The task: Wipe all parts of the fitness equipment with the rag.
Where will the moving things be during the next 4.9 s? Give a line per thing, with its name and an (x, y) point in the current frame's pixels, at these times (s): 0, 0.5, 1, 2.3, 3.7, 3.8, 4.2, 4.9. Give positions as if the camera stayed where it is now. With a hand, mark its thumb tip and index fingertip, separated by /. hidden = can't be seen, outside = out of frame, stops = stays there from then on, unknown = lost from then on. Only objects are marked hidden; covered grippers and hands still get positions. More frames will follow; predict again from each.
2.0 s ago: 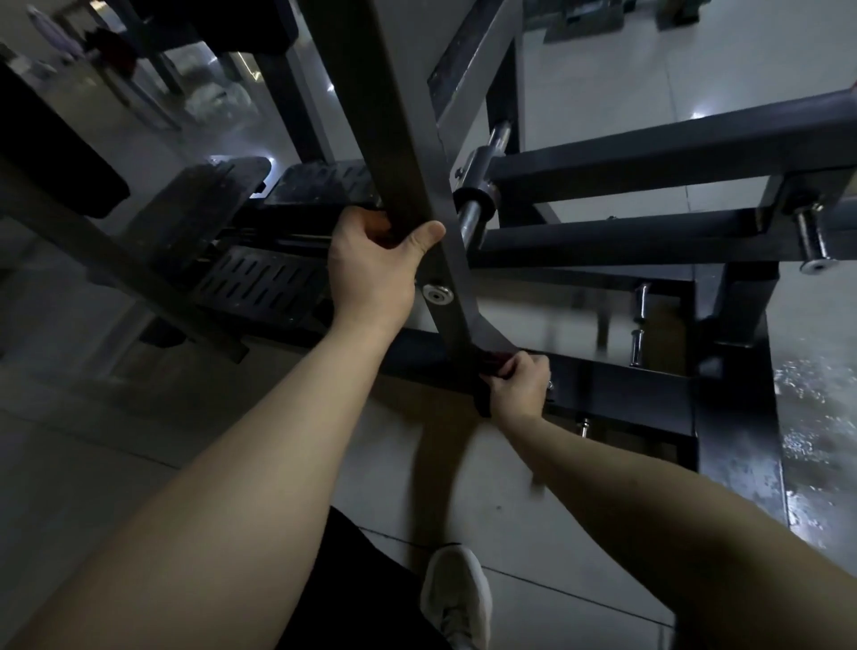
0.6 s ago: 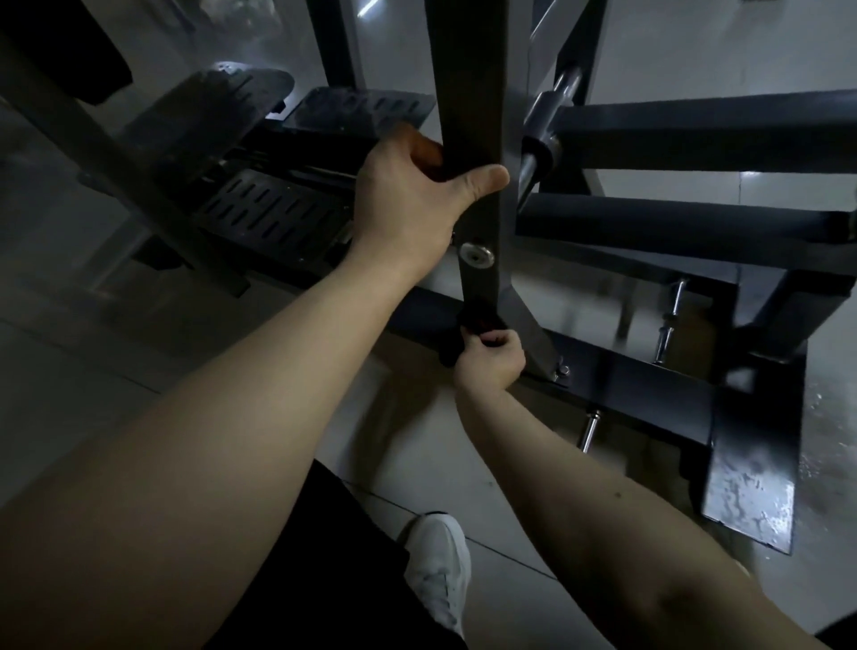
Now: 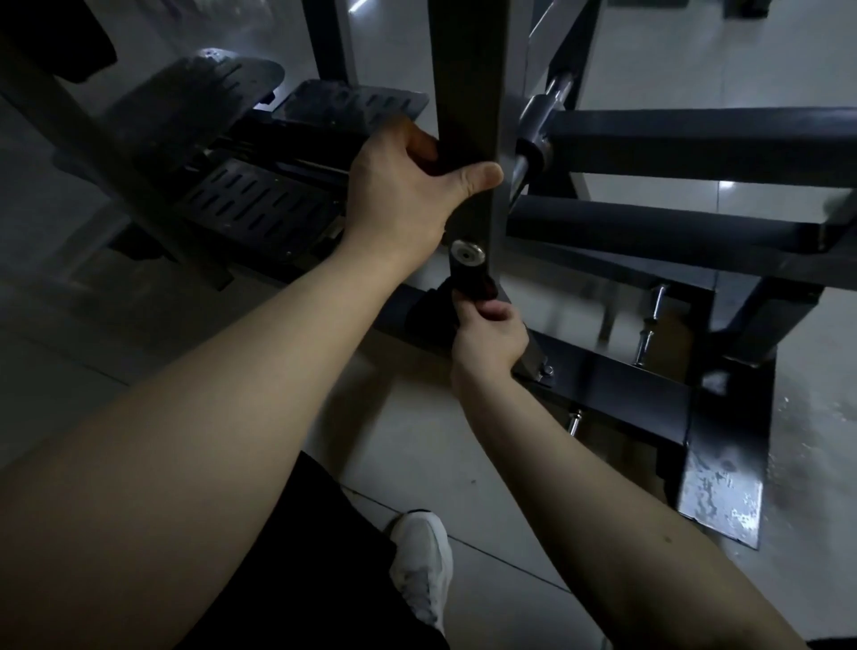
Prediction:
dark brown rag: (473, 290) (492, 327) (476, 177) outside hidden hidden hidden hidden
left hand: (495, 168)/(441, 157) (494, 167)/(439, 157) (441, 126)/(437, 150) (441, 178)/(453, 166) outside outside unknown
right hand: (461, 302)/(477, 310) (486, 334)/(500, 333) (487, 166)/(518, 151) outside unknown

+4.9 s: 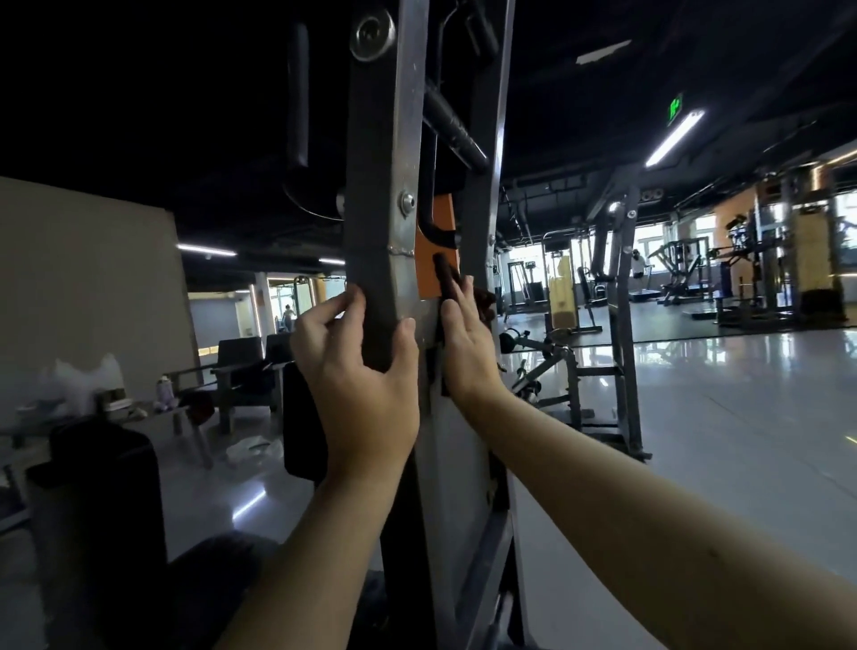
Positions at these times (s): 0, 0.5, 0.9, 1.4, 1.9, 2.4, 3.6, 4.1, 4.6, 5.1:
dark brown rag: (455, 298) (442, 326) (483, 309) (467, 343) (454, 328) (469, 318) (513, 472) (538, 494) (513, 554) (497, 468)
left hand: (405, 322)/(359, 292) (404, 320)/(358, 288) (408, 326)/(361, 290) (405, 323)/(358, 291) (406, 323)/(360, 291) (403, 325)/(356, 290) (406, 324)/(358, 290) (494, 460)/(459, 437) (490, 495)/(471, 473) (456, 461)/(411, 400)
right hand: (450, 297)/(450, 269) (441, 327)/(450, 287) (482, 283)/(475, 293) (478, 317)/(478, 303) (452, 326)/(452, 290) (464, 301)/(467, 277) (519, 445)/(507, 461) (535, 416)/(506, 429) (546, 487)/(556, 517) (508, 437)/(510, 417)

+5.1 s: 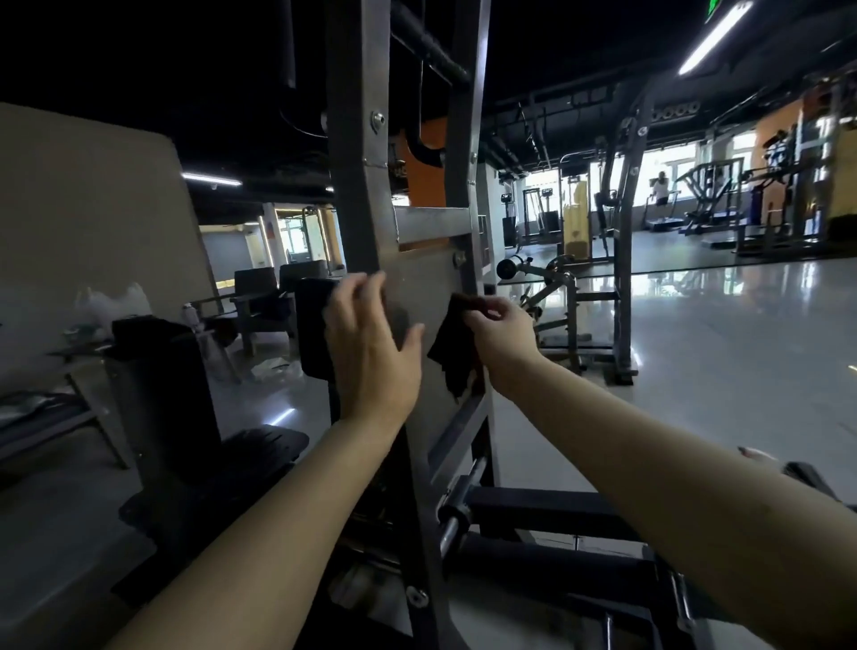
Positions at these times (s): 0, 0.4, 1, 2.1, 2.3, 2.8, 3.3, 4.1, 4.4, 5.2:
dark brown rag: (458, 342) (421, 274) (434, 278) (427, 292) (428, 282) (453, 309) (452, 270) (445, 309) (440, 380) (428, 394)
left hand: (419, 326)/(385, 281) (395, 320)/(357, 286) (390, 324)/(356, 293) (391, 320)/(357, 291) (391, 322)/(358, 294) (392, 323)/(358, 292) (392, 322)/(359, 291) (389, 322)/(357, 291) (391, 320)/(359, 290) (409, 443)/(383, 407)
right hand: (466, 317)/(470, 305) (415, 290)/(411, 261) (445, 261)/(447, 249) (412, 309)/(417, 272) (423, 296)/(429, 259) (454, 302)/(463, 290) (434, 264)/(445, 243) (426, 308)/(439, 287) (433, 366)/(450, 351) (419, 372)/(420, 362)

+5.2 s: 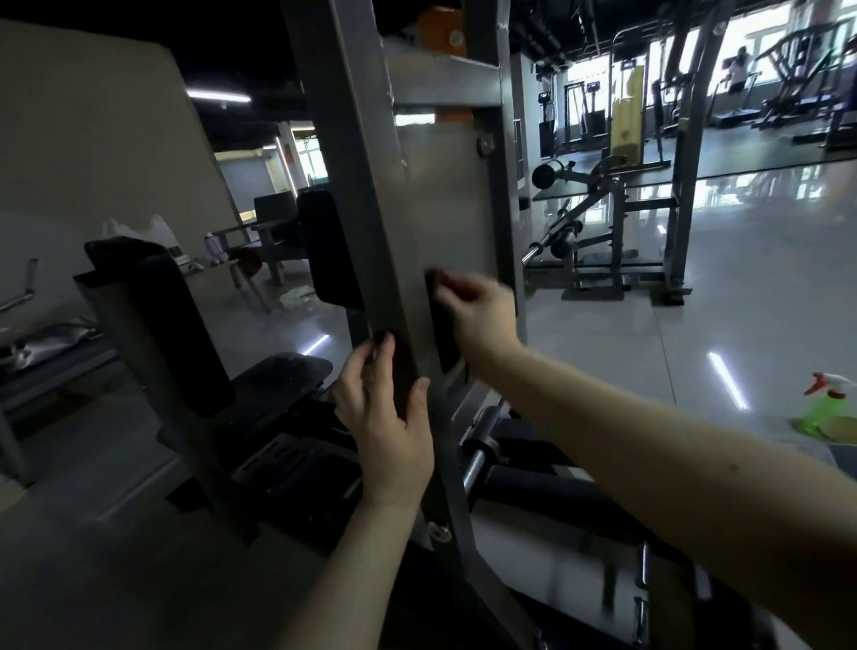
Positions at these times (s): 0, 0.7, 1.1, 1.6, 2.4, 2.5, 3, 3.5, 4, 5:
dark brown rag: (445, 322) (457, 384) (464, 399) (486, 357) (464, 399) (467, 397) (512, 321) (473, 421) (528, 315) (452, 399)
left hand: (421, 381)/(385, 339) (431, 423)/(389, 376) (430, 424)/(386, 375) (428, 423)/(386, 385) (427, 422)/(386, 384) (428, 421)/(386, 383) (428, 420)/(387, 383) (425, 420)/(384, 383) (428, 421)/(387, 380) (417, 425)/(388, 377)
right hand: (433, 294)/(433, 282) (451, 366)/(452, 354) (479, 423)/(452, 399) (501, 378)/(483, 364) (476, 426)/(458, 409) (471, 421)/(458, 402) (518, 361)/(501, 329) (464, 463)/(459, 409) (517, 315)/(532, 306) (452, 425)/(453, 375)

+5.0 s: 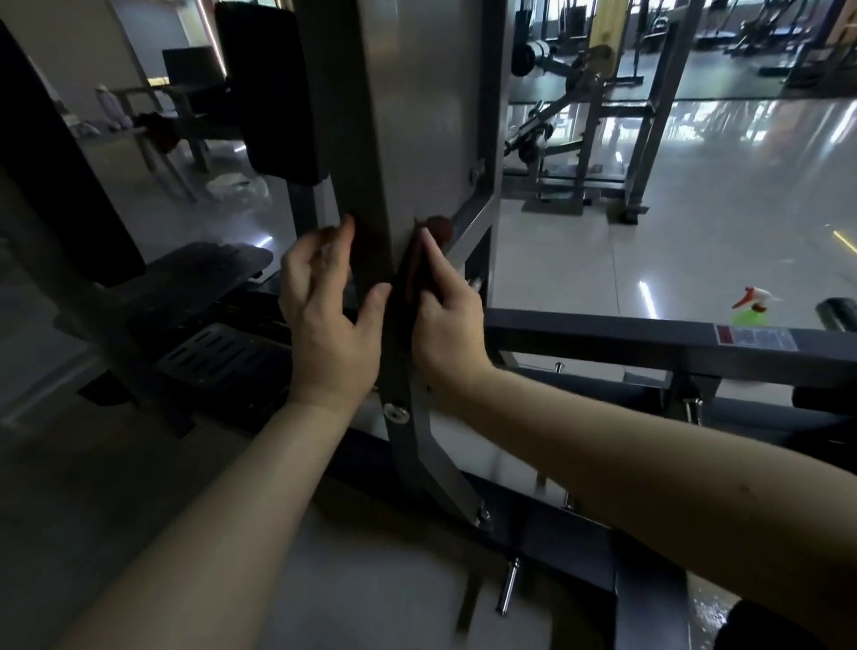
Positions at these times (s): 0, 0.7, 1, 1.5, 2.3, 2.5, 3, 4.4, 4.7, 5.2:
dark brown rag: (423, 261) (403, 368) (430, 344) (450, 273) (424, 282) (458, 362) (478, 395) (484, 316) (453, 330) (481, 428)
left hand: (381, 286)/(346, 221) (389, 314)/(343, 239) (390, 314)/(343, 239) (400, 313)/(342, 239) (395, 310)/(337, 240) (407, 317)/(346, 244) (441, 361)/(421, 320) (412, 329)/(375, 309) (409, 333)/(370, 307) (412, 332)/(373, 314)
right hand: (421, 291)/(425, 233) (415, 353)/(422, 318) (448, 316)/(451, 291) (435, 268)/(442, 251) (415, 255)/(428, 242) (462, 339)/(459, 308) (481, 387)/(462, 366) (494, 294)/(488, 294) (453, 333)/(453, 325) (469, 401)/(473, 410)

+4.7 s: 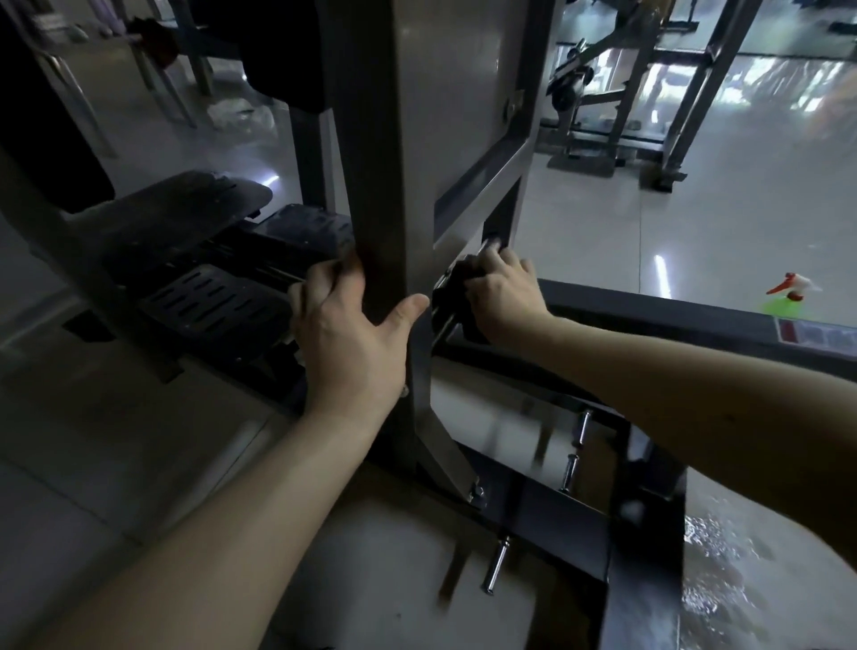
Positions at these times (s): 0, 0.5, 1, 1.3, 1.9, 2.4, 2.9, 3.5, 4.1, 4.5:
dark brown rag: (467, 295) (489, 408) (464, 224) (485, 224) (471, 251) (444, 337) (467, 275) (491, 270) (456, 278) (468, 220)
left hand: (419, 297)/(374, 261) (422, 296)/(377, 270) (385, 252)/(377, 272) stops
right hand: (467, 299)/(467, 289) (479, 378)/(481, 386) (449, 238)/(460, 208) (483, 219)/(484, 212) (489, 211)/(475, 214) (442, 339)/(444, 325) (468, 281)/(466, 262) (484, 239)/(493, 245) (455, 271)/(454, 248) (464, 238)/(464, 210)

